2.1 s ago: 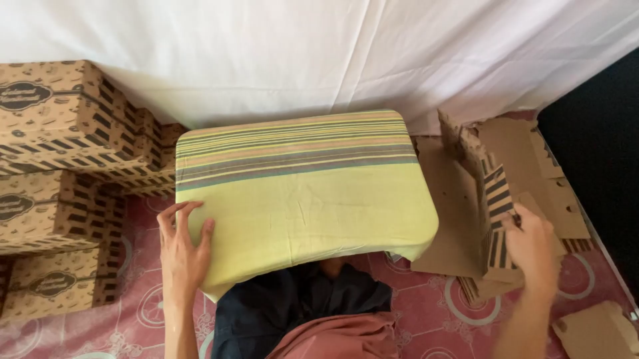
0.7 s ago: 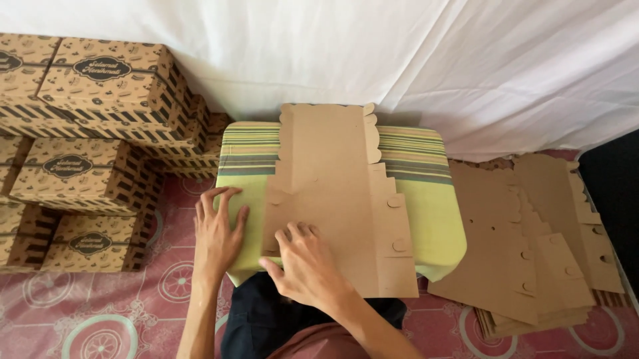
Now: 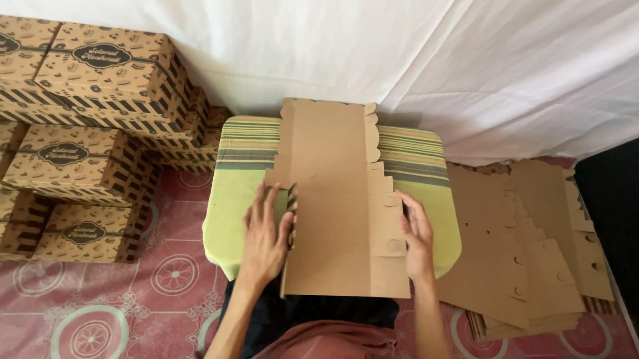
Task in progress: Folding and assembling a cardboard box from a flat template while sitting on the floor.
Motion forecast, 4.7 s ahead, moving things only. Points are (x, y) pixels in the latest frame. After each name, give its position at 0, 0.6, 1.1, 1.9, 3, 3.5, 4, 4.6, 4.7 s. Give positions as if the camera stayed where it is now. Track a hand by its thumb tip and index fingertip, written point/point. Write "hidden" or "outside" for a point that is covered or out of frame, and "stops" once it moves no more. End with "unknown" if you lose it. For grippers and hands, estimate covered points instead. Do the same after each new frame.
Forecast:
brown cardboard box template with black stripes: (332, 197) (330, 197) (331, 191) (331, 193) (346, 141) (336, 154) stops
left hand: (291, 213)/(280, 184) (323, 233)/(326, 196) (345, 226)/(336, 191) (341, 224)/(345, 196) (340, 189)/(347, 178) (335, 174)/(339, 158) (339, 179)/(330, 155) (354, 227)/(352, 167) (352, 228)/(352, 166)
right hand: (398, 214)/(398, 190) (340, 220)/(342, 185) (348, 205)/(334, 187) (356, 225)/(358, 202) (362, 194)/(375, 161) (356, 191)/(353, 162) (352, 185)/(355, 161) (353, 189)/(356, 162) (356, 188)/(359, 161)

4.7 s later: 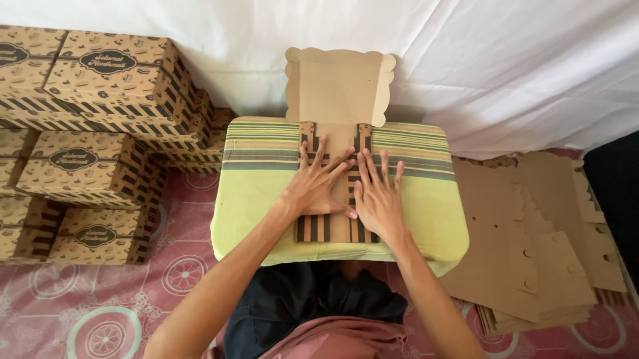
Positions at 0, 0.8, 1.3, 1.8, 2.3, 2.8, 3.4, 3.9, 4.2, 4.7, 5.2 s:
left hand: (355, 222)/(353, 161) (353, 219)/(350, 161) (354, 219)/(349, 160) (354, 217)/(349, 159) (354, 216)/(348, 161) (357, 218)/(348, 158) (355, 217)/(349, 159) (353, 217)/(348, 161) (356, 219)/(348, 159) (354, 216)/(348, 161) (342, 196)/(344, 165)
right hand: (358, 182)/(360, 155) (366, 202)/(362, 171) (359, 177)/(358, 150) (356, 158)/(357, 131) (363, 203)/(362, 173) (358, 168)/(358, 140) (356, 160)/(357, 132) (358, 195)/(358, 167) (356, 155)/(357, 129) (357, 197)/(358, 170) (338, 168)/(337, 148)

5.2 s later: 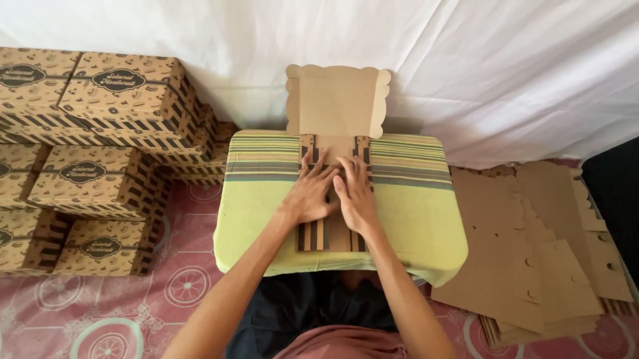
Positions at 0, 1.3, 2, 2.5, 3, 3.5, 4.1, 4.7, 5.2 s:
left hand: (341, 204)/(343, 174) (314, 197)/(310, 171) (311, 224)/(312, 197) (313, 165)/(313, 143) (314, 219)/(309, 190) (315, 225)/(333, 209) (315, 226)/(326, 204) (313, 257)/(286, 200) (306, 203)/(292, 190)
right hand: (336, 177)/(335, 158) (326, 213)/(320, 157) (311, 228)/(323, 162) (312, 227)/(324, 160) (315, 209)/(325, 157) (364, 226)/(366, 206) (366, 234)/(343, 211) (359, 260)/(372, 207) (383, 206)/(384, 185)

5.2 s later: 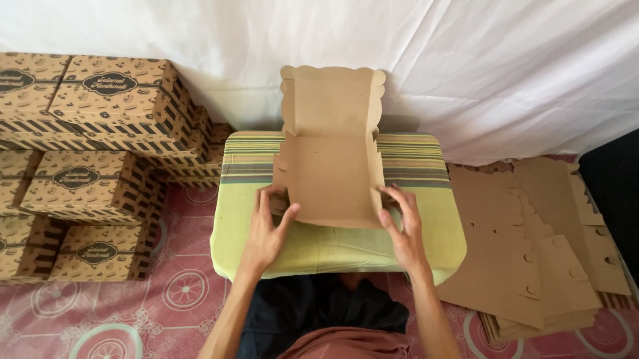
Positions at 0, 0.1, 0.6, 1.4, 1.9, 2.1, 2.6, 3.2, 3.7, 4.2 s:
left hand: (300, 206)/(286, 193) (297, 195)/(285, 185) (297, 194)/(290, 189) (290, 202)/(282, 190) stops
right hand: (377, 208)/(379, 186) (381, 198)/(384, 181) (369, 200)/(371, 187) (298, 211)/(292, 202) (300, 210)/(292, 201) (300, 208)/(291, 199) (299, 208)/(290, 199) stops

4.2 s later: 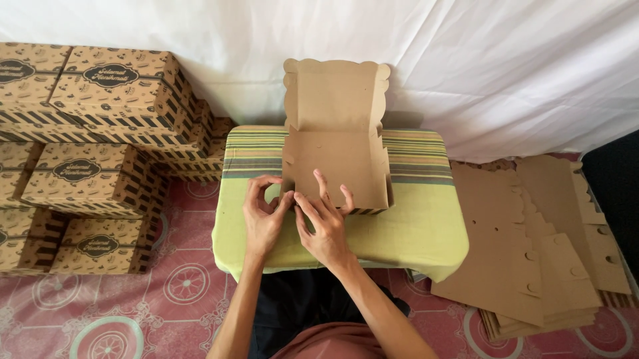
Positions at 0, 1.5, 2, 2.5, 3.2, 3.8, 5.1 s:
left hand: (293, 194)/(282, 184) (293, 194)/(285, 183) (292, 196)/(286, 183) (298, 196)/(297, 184) (297, 196)/(302, 187) (298, 197)/(300, 195) (376, 216)/(370, 201)
right hand: (298, 204)/(293, 193) (297, 204)/(293, 194) (298, 204)/(295, 196) (301, 206)/(297, 198) (307, 198)/(303, 199) (314, 199)/(311, 203) (380, 203)/(383, 189)

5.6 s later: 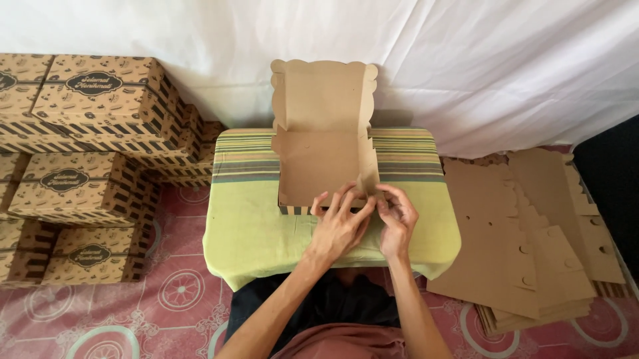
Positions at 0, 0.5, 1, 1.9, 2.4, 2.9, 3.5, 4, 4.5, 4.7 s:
right hand: (376, 203)/(375, 189) (392, 334)/(411, 289) unknown

